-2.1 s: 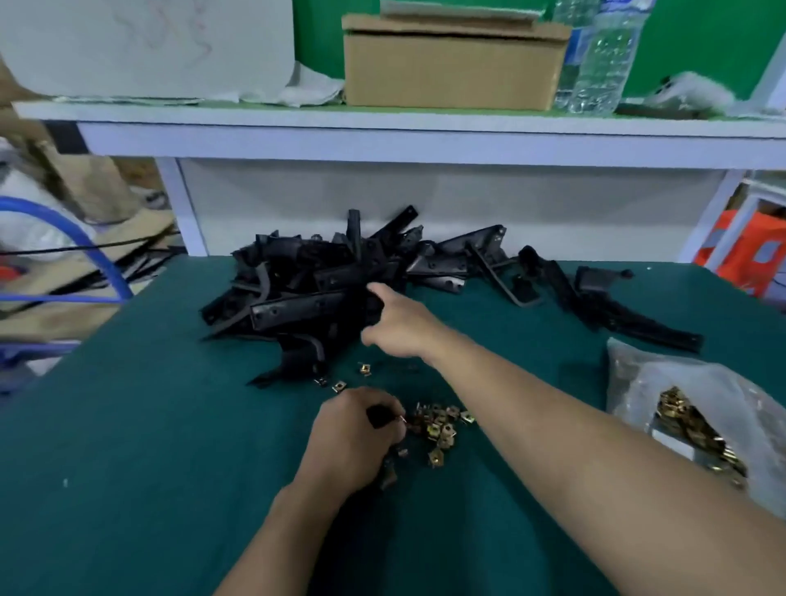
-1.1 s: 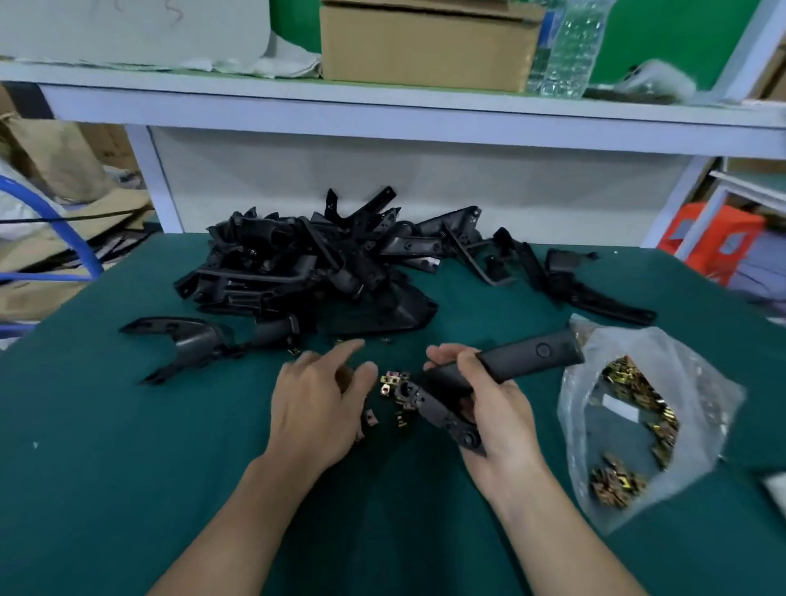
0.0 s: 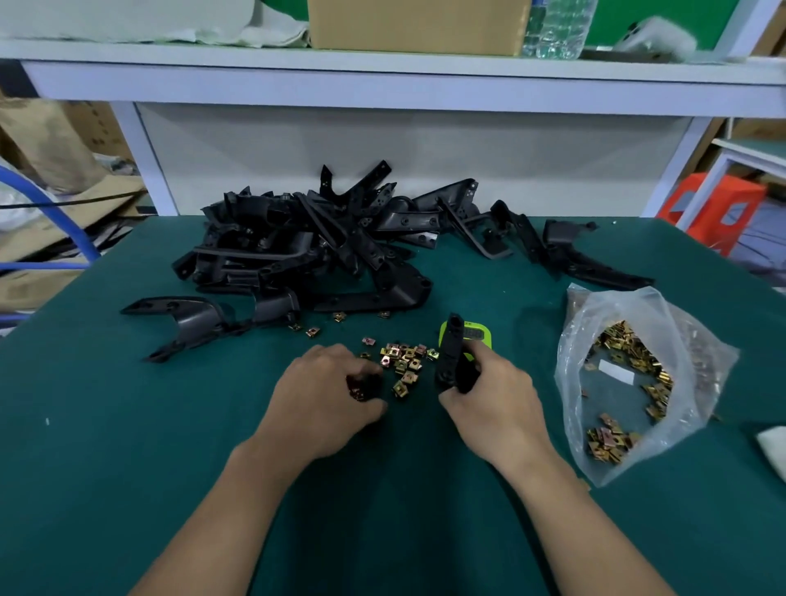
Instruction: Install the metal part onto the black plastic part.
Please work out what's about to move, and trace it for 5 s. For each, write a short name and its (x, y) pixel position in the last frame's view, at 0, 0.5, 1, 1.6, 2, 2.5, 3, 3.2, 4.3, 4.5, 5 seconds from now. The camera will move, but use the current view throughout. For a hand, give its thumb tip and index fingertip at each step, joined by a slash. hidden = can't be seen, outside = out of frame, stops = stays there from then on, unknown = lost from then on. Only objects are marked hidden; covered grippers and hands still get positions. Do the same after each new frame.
black angled plastic part: (457, 362) (454, 363) (460, 360) (456, 354) (475, 346) (455, 372) (444, 376) (436, 379) (437, 373) (444, 370) (476, 359)
small brass metal clip: hidden hidden hidden hidden hidden hidden (412, 353) (412, 355) (421, 368) (425, 360) (473, 333)
left hand: (385, 398)/(385, 378) (408, 391)/(408, 369) (384, 369)/(383, 378) (410, 375)/(410, 370) (420, 397)/(418, 356) (381, 353)/(404, 335) (405, 349)/(409, 380) (407, 347)/(407, 381) (440, 372)/(422, 397) (435, 362)/(423, 392) (415, 413)/(410, 402)
right hand: (450, 387)/(448, 349) (443, 386)/(446, 355) (450, 381)/(451, 351) (417, 390)/(411, 388) (434, 379)/(436, 386) (451, 389)/(466, 378) (458, 386)/(450, 354) (459, 387)/(444, 364) (461, 394)/(457, 390) (457, 391)/(451, 377) (474, 375)/(470, 365)

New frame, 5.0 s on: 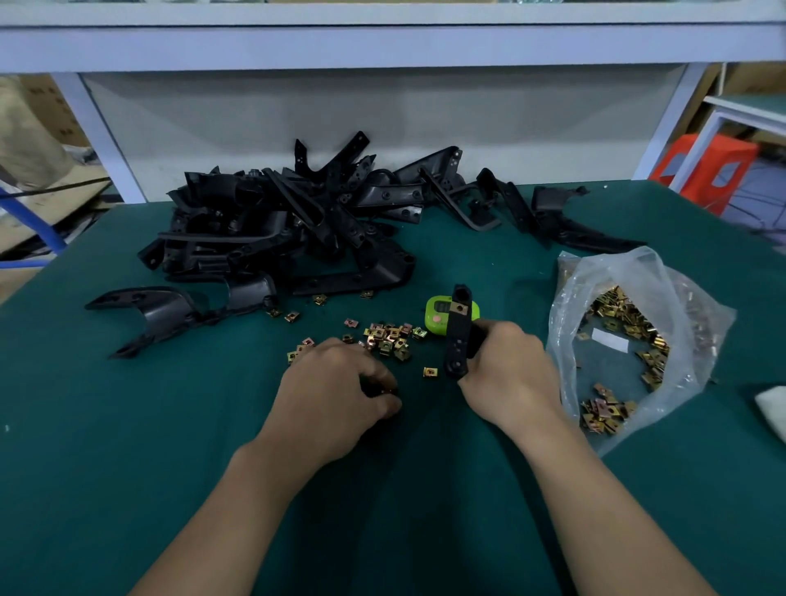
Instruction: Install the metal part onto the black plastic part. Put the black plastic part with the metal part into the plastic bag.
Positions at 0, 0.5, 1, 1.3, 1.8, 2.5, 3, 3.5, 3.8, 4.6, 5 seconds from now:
black angled plastic part: (464, 335) (451, 345) (444, 348) (440, 349) (440, 351) (438, 342) (444, 343) (440, 341) (437, 341) (449, 336) outside
small brass metal clip: (459, 308) (441, 321) (433, 324) (429, 330) (426, 333) (429, 322) (433, 325) (429, 326) (420, 329) (405, 303) (764, 281)
small brass metal clip: hidden (380, 336) (413, 362) (418, 372) (418, 378) (415, 362) (427, 366) (418, 368) (415, 371) hidden hidden
left hand: (402, 395)/(396, 384) (369, 332)/(384, 349) (412, 365)/(415, 353) (416, 377)/(420, 366) (414, 380)/(414, 365) (410, 360)/(410, 352) (421, 360)/(421, 340) (444, 371)/(441, 330) (433, 373)/(417, 310) (398, 333)/(405, 342) (716, 308)/(699, 372)
right hand: (463, 352)/(459, 342) (448, 366)/(449, 343) (449, 369)/(444, 333) (455, 368)/(443, 328) (460, 365)/(442, 323) (451, 357)/(450, 333) (449, 356)/(451, 332) (451, 362)/(451, 335) (441, 357)/(443, 310) (450, 379)/(454, 383) outside/(746, 392)

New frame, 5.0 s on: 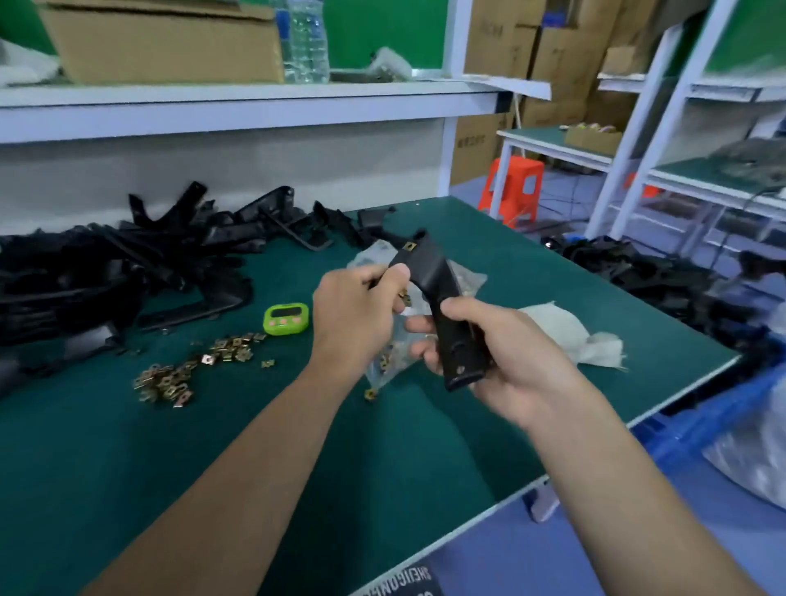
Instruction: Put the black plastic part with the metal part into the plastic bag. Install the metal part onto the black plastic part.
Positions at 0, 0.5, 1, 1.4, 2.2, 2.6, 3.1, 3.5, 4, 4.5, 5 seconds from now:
black angled plastic part: (440, 295) (663, 373) hidden hidden hidden hidden hidden hidden hidden hidden hidden
black angled plastic part: (219, 295) (219, 295) (219, 295) (219, 295) (210, 300) (215, 260) (286, 322) (236, 371) (235, 371) (234, 352) (230, 351)
small brass metal clip: (409, 246) (646, 313) hidden hidden hidden hidden hidden hidden hidden hidden hidden
left hand: (398, 266)/(399, 305) (627, 328)/(629, 331) (564, 252)/(567, 271) (445, 228)/(465, 226) (235, 346)/(243, 334) (229, 351)/(222, 362) (178, 351)/(181, 364) (183, 359)/(198, 367) (192, 345)/(195, 340) (196, 339)/(207, 339) (190, 340)/(199, 365)
right hand: (435, 311)/(420, 309) (667, 411)/(650, 410) (531, 261)/(526, 263) (445, 254)/(423, 246) (217, 288)/(239, 256) (221, 258)/(222, 251) (281, 310)/(256, 286) (256, 362)/(215, 327) (249, 375)/(226, 349) (249, 359)/(228, 332) (241, 358)/(211, 311)

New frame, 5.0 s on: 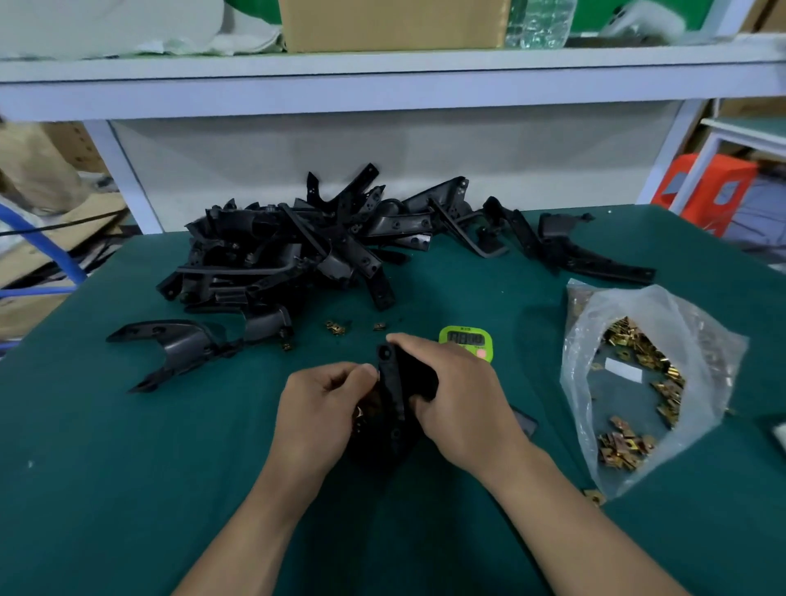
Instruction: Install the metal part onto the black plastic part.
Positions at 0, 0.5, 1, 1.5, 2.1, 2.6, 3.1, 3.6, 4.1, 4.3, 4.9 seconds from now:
black angled plastic part: (405, 383) (399, 383) (397, 389) (406, 395) (400, 388) (406, 388) (416, 383) (442, 362) (455, 358) (450, 360) (444, 362)
small brass metal clip: hidden hidden hidden (375, 381) hidden hidden (398, 369) (432, 340) (447, 333) (439, 335) (433, 337)
left hand: (369, 363)/(375, 397) (363, 355)/(375, 393) (362, 362)/(359, 410) (393, 375)/(385, 410) (370, 360)/(386, 375) (383, 364)/(384, 412) (364, 361)/(379, 356) (376, 385)/(380, 379) (383, 374)/(388, 361) (392, 392)/(398, 379) (369, 369)/(386, 351)
right hand: (416, 395)/(393, 331) (413, 392)/(391, 333) (408, 399)/(386, 345) (418, 404)/(391, 352) (408, 396)/(387, 348) (414, 394)/(394, 344) (428, 399)/(406, 341) (436, 379)/(435, 355) (446, 369)/(445, 347) (440, 375)/(439, 354) (432, 379)/(432, 355)

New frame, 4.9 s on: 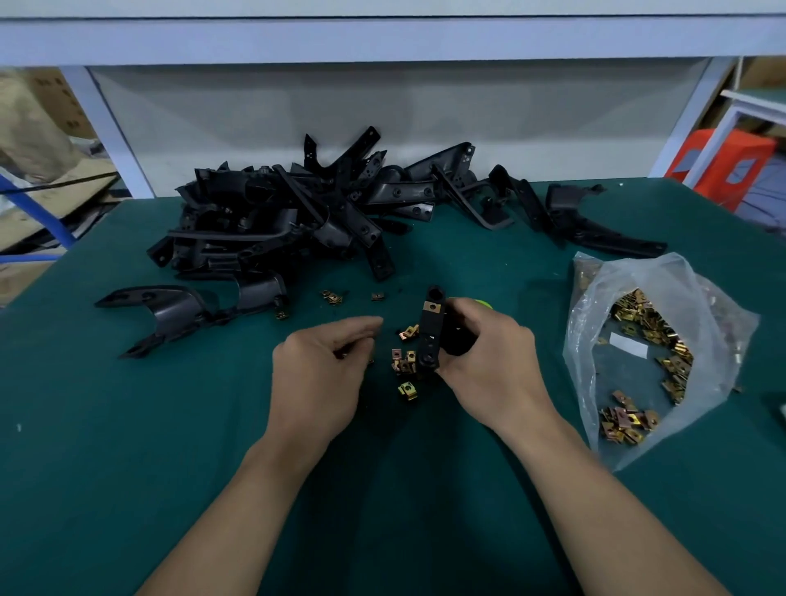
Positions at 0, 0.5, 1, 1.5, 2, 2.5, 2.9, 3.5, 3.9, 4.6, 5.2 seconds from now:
black angled plastic part: (443, 332) (430, 341) (457, 326) (461, 325) (457, 327) (455, 324) (451, 328) (436, 342) (429, 343) (421, 361) (423, 361)
small brass metal clip: (432, 307) (416, 319) (445, 304) (451, 301) (447, 303) (444, 302) (440, 306) (422, 319) (417, 314) (410, 344) (409, 339)
small brass metal clip: hidden hidden hidden hidden hidden hidden hidden (384, 339) (402, 357) (361, 339) (399, 376)
left hand: (365, 338)/(383, 320) (378, 334)/(386, 339) (357, 374)/(380, 345) (359, 362)/(372, 350) (362, 361)/(370, 348) (396, 360)/(404, 354) (357, 326)/(357, 300) (377, 344)/(380, 323) (390, 347)/(402, 338) (351, 341)/(381, 331) (396, 370)/(399, 344)
right hand: (431, 350)/(431, 325) (419, 361)/(431, 325) (447, 344)/(452, 317) (450, 337)/(456, 315) (448, 342)/(451, 321) (441, 338)/(449, 321) (436, 347)/(444, 324) (420, 359)/(428, 328) (407, 354)/(414, 336) (425, 374)/(415, 341) (438, 371)/(418, 309)

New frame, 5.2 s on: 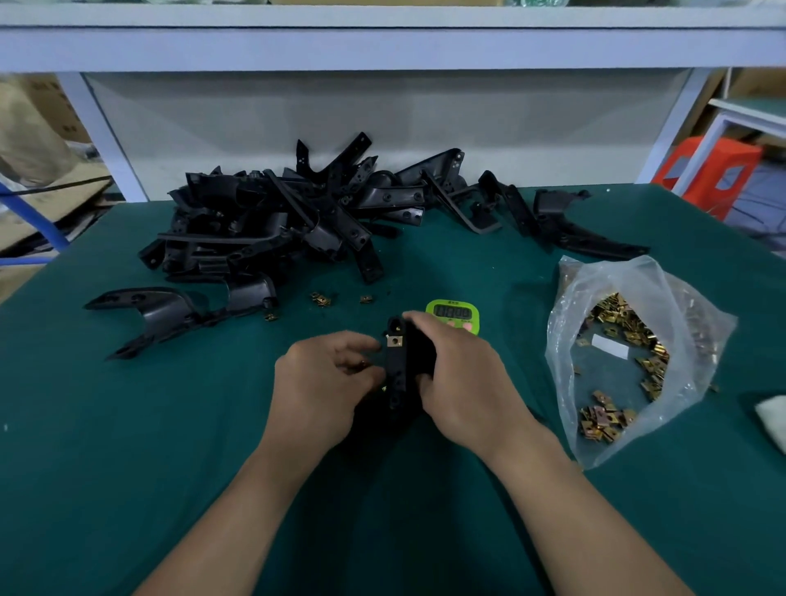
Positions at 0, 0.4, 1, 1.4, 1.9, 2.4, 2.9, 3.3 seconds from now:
black angled plastic part: (408, 361) (416, 351) (419, 351) (415, 352) (421, 338) (408, 302) (683, 319) outside
small brass metal clip: (394, 340) (402, 332) (402, 333) (397, 334) (405, 317) (395, 286) (667, 219) hidden
small brass metal clip: (383, 376) (389, 367) (397, 379) (401, 374) (408, 360) hidden hidden hidden
left hand: (381, 370)/(383, 345) (380, 364)/(372, 339) (396, 378)/(403, 345) (400, 372)/(396, 323) (401, 357)/(416, 356) (392, 312)/(402, 327) (639, 260)/(635, 265) outside
right hand: (422, 372)/(403, 310) (432, 364)/(412, 304) (432, 361)/(406, 297) (424, 364)/(393, 301) (414, 353)/(406, 288) (427, 310)/(418, 254) (694, 374)/(675, 351) outside

